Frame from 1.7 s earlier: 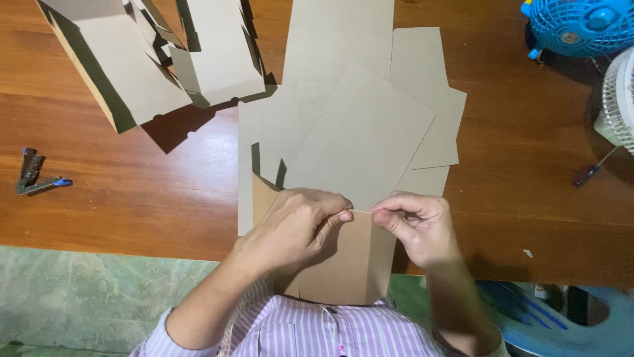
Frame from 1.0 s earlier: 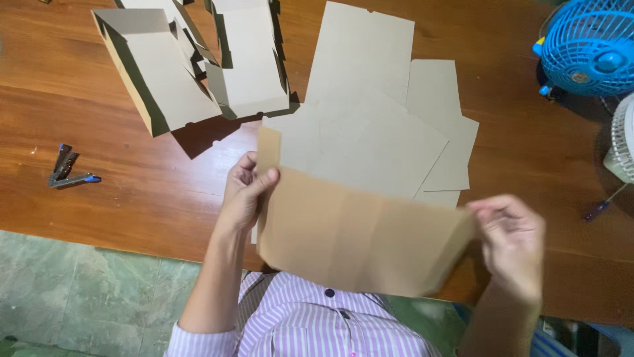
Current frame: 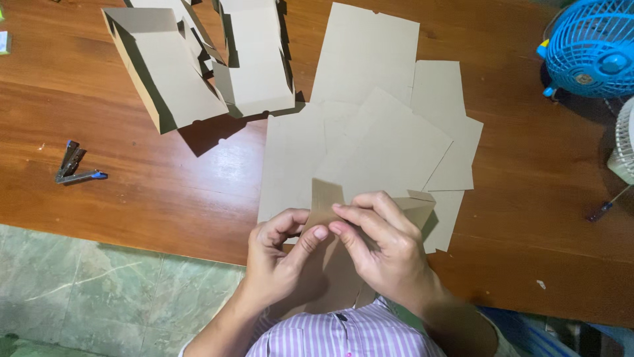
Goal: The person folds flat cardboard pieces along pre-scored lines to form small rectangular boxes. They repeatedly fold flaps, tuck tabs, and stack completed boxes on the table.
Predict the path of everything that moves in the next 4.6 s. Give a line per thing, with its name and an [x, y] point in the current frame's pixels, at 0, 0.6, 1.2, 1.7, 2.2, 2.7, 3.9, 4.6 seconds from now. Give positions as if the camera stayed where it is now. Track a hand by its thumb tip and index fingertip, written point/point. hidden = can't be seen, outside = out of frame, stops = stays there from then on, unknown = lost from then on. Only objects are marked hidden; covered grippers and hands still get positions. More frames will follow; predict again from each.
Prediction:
creased cardboard box blank: [339, 256] [344, 262] [414, 173] [367, 188] [368, 201] [367, 203] [366, 199] [354, 192]
left hand: [323, 230]/[324, 222] [318, 224]/[316, 229] [324, 239]/[343, 210] [324, 209]/[336, 190] [313, 229]/[319, 213] [316, 236]/[318, 222] [341, 228]/[347, 208] [331, 213]/[328, 210]
right hand: [333, 226]/[337, 207] [343, 230]/[346, 225] [494, 161]/[494, 165] [382, 231]/[390, 223] [357, 237]/[349, 219] [351, 237]/[341, 222] [350, 222]/[360, 207] [359, 230]/[351, 218]

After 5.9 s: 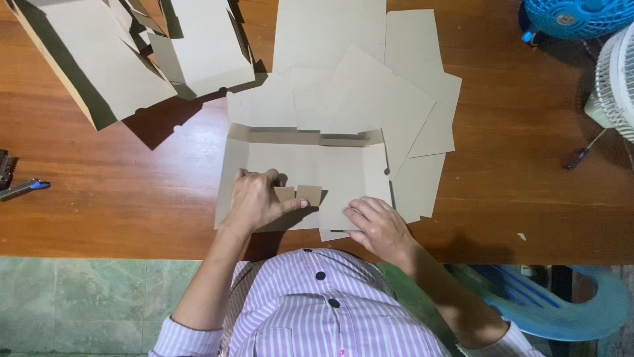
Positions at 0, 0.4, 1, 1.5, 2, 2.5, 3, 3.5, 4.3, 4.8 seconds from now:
creased cardboard box blank: [307, 177] [297, 170] [290, 175] [287, 166] [291, 163] [287, 164] [291, 164] [313, 156] [309, 137] [356, 169]
left hand: [307, 206]/[280, 182] [318, 223]/[325, 199] [317, 195]/[324, 186] [327, 202]/[326, 181] [333, 192]/[323, 195] [330, 194]/[325, 190] [334, 205]/[325, 180] [236, 191]/[234, 165] [205, 215]/[204, 164] [289, 209]/[293, 203]
right hand: [351, 234]/[346, 208] [333, 221]/[332, 208] [340, 204]/[347, 191] [358, 194]/[358, 191] [366, 216]/[359, 203] [354, 207]/[356, 194] [354, 204]/[349, 182] [366, 192]/[365, 190] [393, 180]/[386, 180] [384, 210]/[384, 188]

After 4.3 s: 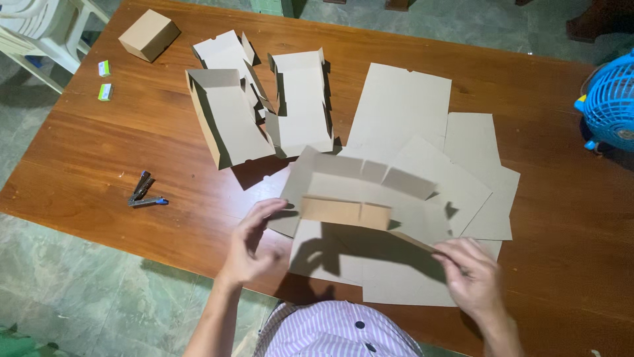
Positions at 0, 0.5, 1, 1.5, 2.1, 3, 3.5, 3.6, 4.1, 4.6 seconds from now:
creased cardboard box blank: [365, 203] [403, 239] [408, 242] [409, 240] [409, 242] [398, 200] [365, 205] stops
left hand: [273, 250]/[283, 209] [336, 266]/[340, 261] [335, 269]/[344, 251] [336, 256]/[345, 251] [351, 254]/[336, 216] [375, 205]/[388, 197] [351, 261]/[355, 258] [351, 264]/[349, 258] [343, 260]/[343, 257] [346, 240]/[299, 209]
right hand: [440, 254]/[433, 253] [428, 285]/[430, 263] [365, 265]/[365, 253] [366, 261]/[371, 258] [370, 259]/[378, 250] [398, 266]/[409, 233] [396, 272]/[392, 256] [390, 274]/[385, 261] [375, 263]/[379, 263] [354, 262]/[345, 252]

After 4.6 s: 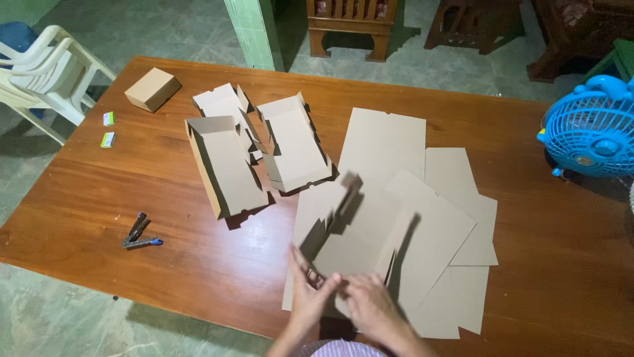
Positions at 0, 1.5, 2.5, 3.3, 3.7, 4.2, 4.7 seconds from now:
creased cardboard box blank: [359, 238] [338, 250] [273, 192] [220, 184] stops
flat pre-scored cardboard sheets: [431, 228] [431, 228] [431, 228] [403, 234] [409, 241] [411, 246] [436, 219]
left hand: [339, 273]/[292, 244] [348, 283]/[301, 235] [193, 237]/[251, 211] [311, 260]/[308, 253] [347, 261]/[326, 238] [366, 252]/[358, 253] [359, 269]/[335, 241]
right hand: [348, 295]/[339, 285] [349, 260]/[374, 219] [339, 205]/[324, 200] [377, 288]/[393, 255] [372, 310]/[394, 263] [374, 298]/[388, 264] [436, 271]/[436, 261]

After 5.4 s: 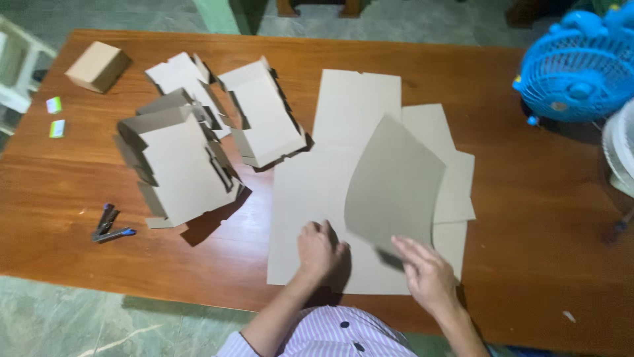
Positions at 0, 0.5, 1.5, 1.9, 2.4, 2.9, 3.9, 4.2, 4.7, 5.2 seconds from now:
flat pre-scored cardboard sheets: [394, 193] [387, 213] [399, 206] [403, 234] [395, 242] [396, 235] [380, 202] [365, 237] [358, 235] [371, 232]
left hand: [342, 246]/[324, 223] [333, 254]/[327, 220] [336, 223]/[342, 211] [333, 230]/[336, 218] [332, 227]/[331, 221] [334, 227]/[332, 221] [309, 223]/[305, 213] [304, 239]/[301, 230] [289, 224]/[287, 214] [257, 216]/[291, 211]
right hand: [409, 258]/[396, 240] [403, 278]/[387, 251] [443, 237]/[462, 225] [450, 232]/[453, 219] [455, 241]/[462, 225] [459, 232]/[453, 222] [487, 211]/[489, 202] [437, 221]/[447, 205] [436, 224]/[451, 210] [449, 221]/[447, 200]

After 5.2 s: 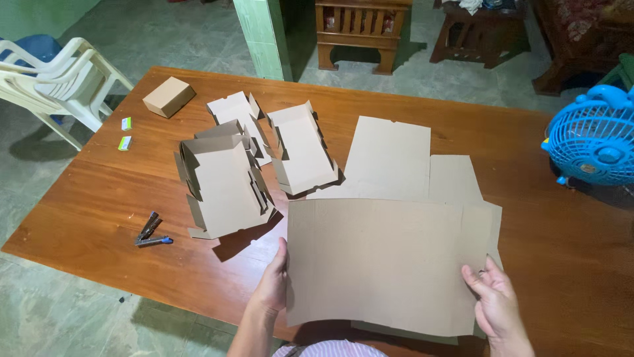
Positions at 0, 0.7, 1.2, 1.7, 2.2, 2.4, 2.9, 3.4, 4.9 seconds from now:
flat pre-scored cardboard sheets: [386, 266] [411, 250] [398, 277] [389, 285] [393, 283] [399, 287] [400, 288] [396, 286] [404, 296]
left hand: [280, 240]/[311, 240] [314, 254]/[330, 249] [312, 246]/[316, 256] [319, 266]/[321, 262] [329, 262]/[332, 254] [340, 265]/[341, 257] [351, 272]/[350, 261] [340, 269]/[335, 253] [340, 270]/[340, 266]
right hand: [465, 267]/[464, 245] [486, 274]/[490, 264] [468, 282]/[466, 272] [444, 287]/[469, 267] [349, 295]/[352, 261] [350, 296]/[352, 266] [355, 292]/[357, 270] [359, 271]/[361, 262] [355, 286]/[358, 261]

